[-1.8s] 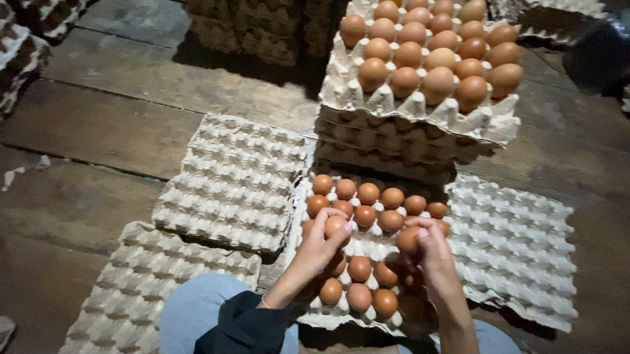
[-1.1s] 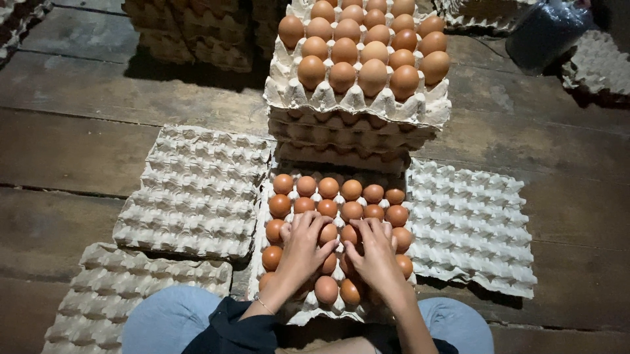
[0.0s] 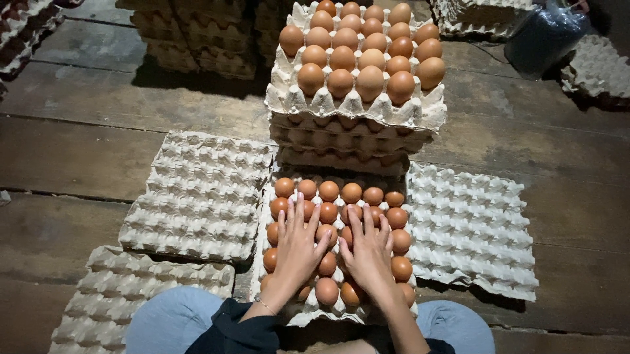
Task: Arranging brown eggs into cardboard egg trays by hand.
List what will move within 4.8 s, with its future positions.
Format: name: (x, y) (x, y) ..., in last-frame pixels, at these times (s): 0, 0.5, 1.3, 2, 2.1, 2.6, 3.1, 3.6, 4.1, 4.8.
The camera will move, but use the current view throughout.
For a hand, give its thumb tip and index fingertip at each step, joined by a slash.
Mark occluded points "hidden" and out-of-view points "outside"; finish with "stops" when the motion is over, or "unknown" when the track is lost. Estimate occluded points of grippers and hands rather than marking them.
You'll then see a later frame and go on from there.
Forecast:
left hand: (330, 233)/(318, 205) (329, 234)/(318, 205) (329, 234)/(317, 205) (279, 213)/(284, 201) (277, 214)/(281, 201) (252, 209)/(252, 195) (253, 234)/(250, 234) (277, 272)/(260, 239) (236, 233)/(228, 225) (247, 245)/(235, 243)
right hand: (341, 241)/(352, 209) (341, 241)/(351, 209) (340, 241)/(352, 208) (408, 241)/(411, 225) (392, 251)/(400, 227) (409, 241)/(411, 220) (385, 249)/(396, 229) (386, 249)/(397, 222) (324, 255)/(323, 236) (282, 270)/(264, 250)

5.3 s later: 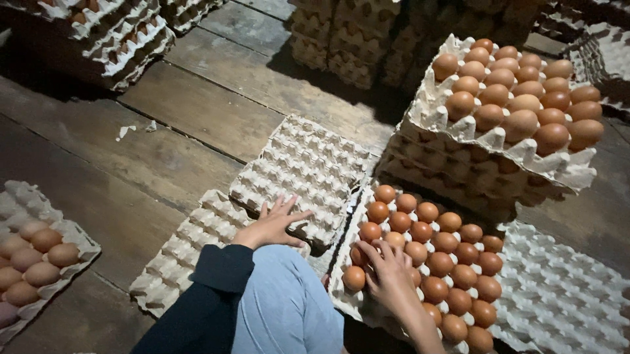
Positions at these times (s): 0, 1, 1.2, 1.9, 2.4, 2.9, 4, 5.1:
light brown egg: (415, 253) (415, 253) (414, 254) (391, 212) (308, 160) (312, 164) (367, 199) hidden
reddish brown egg: (440, 264) (440, 264) (434, 265) (443, 266) (361, 191) hidden (325, 187) (325, 187)
brown egg: (445, 242) (445, 242) (445, 242) (445, 242) (445, 242) (445, 242) (443, 239) (457, 236)
left hand: (299, 248)/(311, 214) (403, 258)/(411, 239) (407, 264)/(415, 238) (390, 198)/(402, 201) (312, 153)/(303, 149) (309, 155)/(308, 153) (372, 181)/(378, 191) (387, 195)/(388, 201)
right hand: (367, 273)/(359, 243) (460, 274)/(455, 251) (441, 279)/(439, 253) (443, 279)/(449, 254) (360, 195)/(364, 178) (315, 193)/(322, 176) (442, 261)/(446, 233) (472, 251)/(461, 232)

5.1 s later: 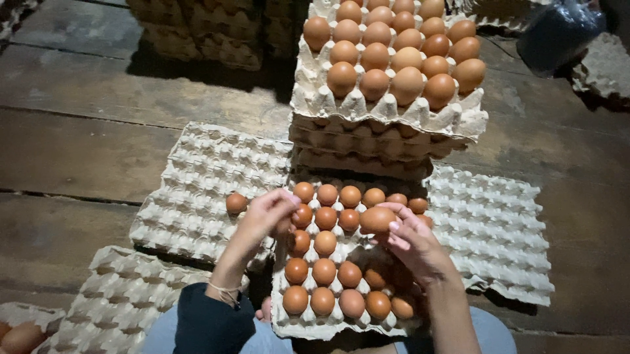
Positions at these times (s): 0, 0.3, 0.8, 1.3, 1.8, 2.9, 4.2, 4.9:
light brown egg: hidden hidden hidden hidden (269, 216) (302, 230) hidden hidden
brown egg: (377, 219) (324, 224) (212, 195) stops
light brown egg: (399, 246) (399, 246) (399, 246) (399, 246) (412, 240) (330, 218) (204, 182) (246, 184)
dark brown egg: (376, 275) (376, 275) (376, 275) (376, 275) (376, 275) (382, 272) (224, 183) hidden
left hand: (295, 200)/(298, 205) (318, 248)/(324, 213) (221, 201)/(207, 192) (221, 197)/(210, 188) (278, 190)/(282, 184) (329, 235)/(327, 206) (211, 195)/(197, 176) (244, 193)/(240, 181)
right hand: (396, 228)/(383, 207) (319, 235)/(329, 213) (369, 223)/(362, 210) (432, 245)/(428, 231) (407, 257)/(416, 232) (388, 292)/(383, 259) (234, 175)/(224, 167) (322, 213)/(308, 202)

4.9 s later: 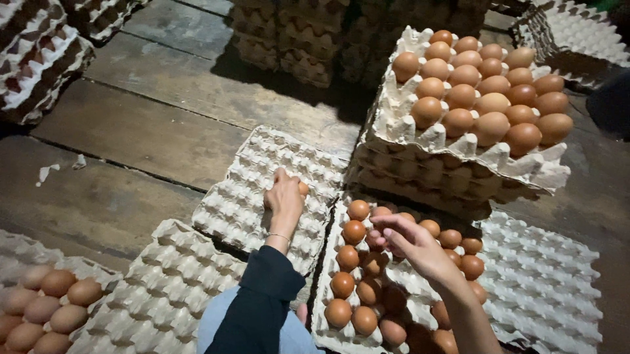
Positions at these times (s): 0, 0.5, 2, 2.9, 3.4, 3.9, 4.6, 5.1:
light brown egg: hidden hidden (255, 187) (240, 184) (254, 197) (267, 209) stops
dark brown egg: (353, 232) (353, 232) (335, 214) (283, 194) (261, 185) stops
brown egg: (476, 292) (476, 292) (476, 292) (476, 292) (476, 292) (480, 288) (558, 289) (404, 261)
left hand: (299, 197)/(296, 184) (305, 178)/(307, 175) (268, 187)/(250, 176) (253, 184)/(237, 174) (256, 199)/(250, 189) (275, 217)/(259, 204) (374, 212)/(375, 205) (423, 285)/(430, 236)
right hand: (386, 233)/(372, 220) (474, 273)/(464, 258) (339, 231)/(335, 199) (258, 190)/(260, 183) (338, 227)/(335, 204) (479, 304)/(485, 278) (579, 288)/(549, 263) (429, 278)/(426, 239)

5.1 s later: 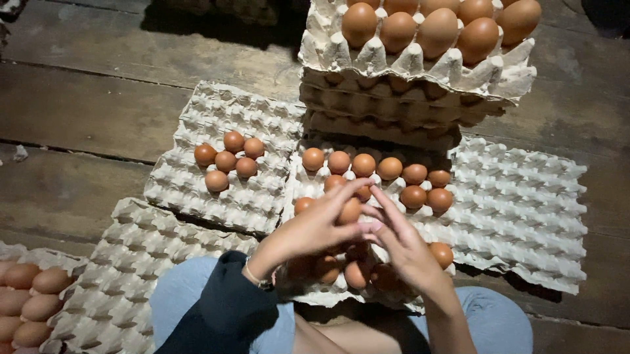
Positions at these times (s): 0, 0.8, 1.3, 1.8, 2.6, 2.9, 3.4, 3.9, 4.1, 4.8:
brown egg: (348, 209) (258, 173) (264, 172) (248, 160) (154, 143) (176, 151) (194, 166) hidden hidden hidden
brown egg: (439, 200) (451, 204) (385, 222) (387, 215) stops
brown egg: (301, 266) (301, 266) (301, 266) (298, 263) (238, 182) stops
left hand: (366, 231)/(372, 178) (262, 150)/(273, 155) (274, 171)/(280, 166) (255, 151)/(264, 144) (170, 131)/(166, 133) (207, 146)/(192, 138) (225, 167)/(207, 160) (199, 153)/(202, 147) (214, 156)/(211, 149) (205, 152)/(206, 144)
right hand: (376, 223)/(373, 182) (435, 222)/(462, 192) (385, 239)/(379, 209) (302, 280)/(295, 246) (237, 190)/(230, 180) (258, 170)/(248, 152) (288, 193)/(280, 177) (342, 195)/(335, 175) (368, 201)/(362, 184) (443, 227)/(435, 217)

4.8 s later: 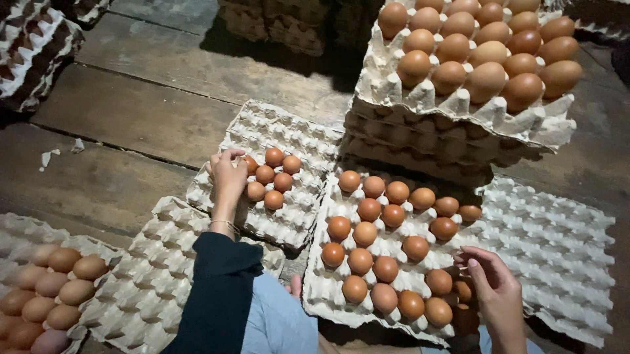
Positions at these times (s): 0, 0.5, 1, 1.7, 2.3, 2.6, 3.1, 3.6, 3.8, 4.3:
brown egg: (265, 174) (265, 174) (262, 168) (262, 170) (279, 141) (260, 155) (247, 162) (245, 161) (247, 162) (252, 165)
dark brown egg: (248, 165) (248, 165) (248, 165) (243, 160) (258, 167) (260, 168) (262, 170) stops
left hand: (244, 163)/(245, 156) (219, 164)/(224, 156) (233, 165)/(233, 158) (252, 162)/(241, 157) (268, 172)/(259, 167) (231, 163)/(233, 154) (249, 163)/(243, 159) (250, 162)/(238, 157) (252, 157)/(234, 145) (355, 196)/(347, 181)
right hand: (473, 262)/(465, 252) (340, 226)/(334, 213) (256, 203)/(252, 177) (260, 181)/(261, 168) (278, 150)/(285, 138) (258, 163)/(265, 149) (261, 176)/(254, 160) (278, 193)/(271, 179) (322, 215)/(316, 192) (514, 258)/(510, 239)

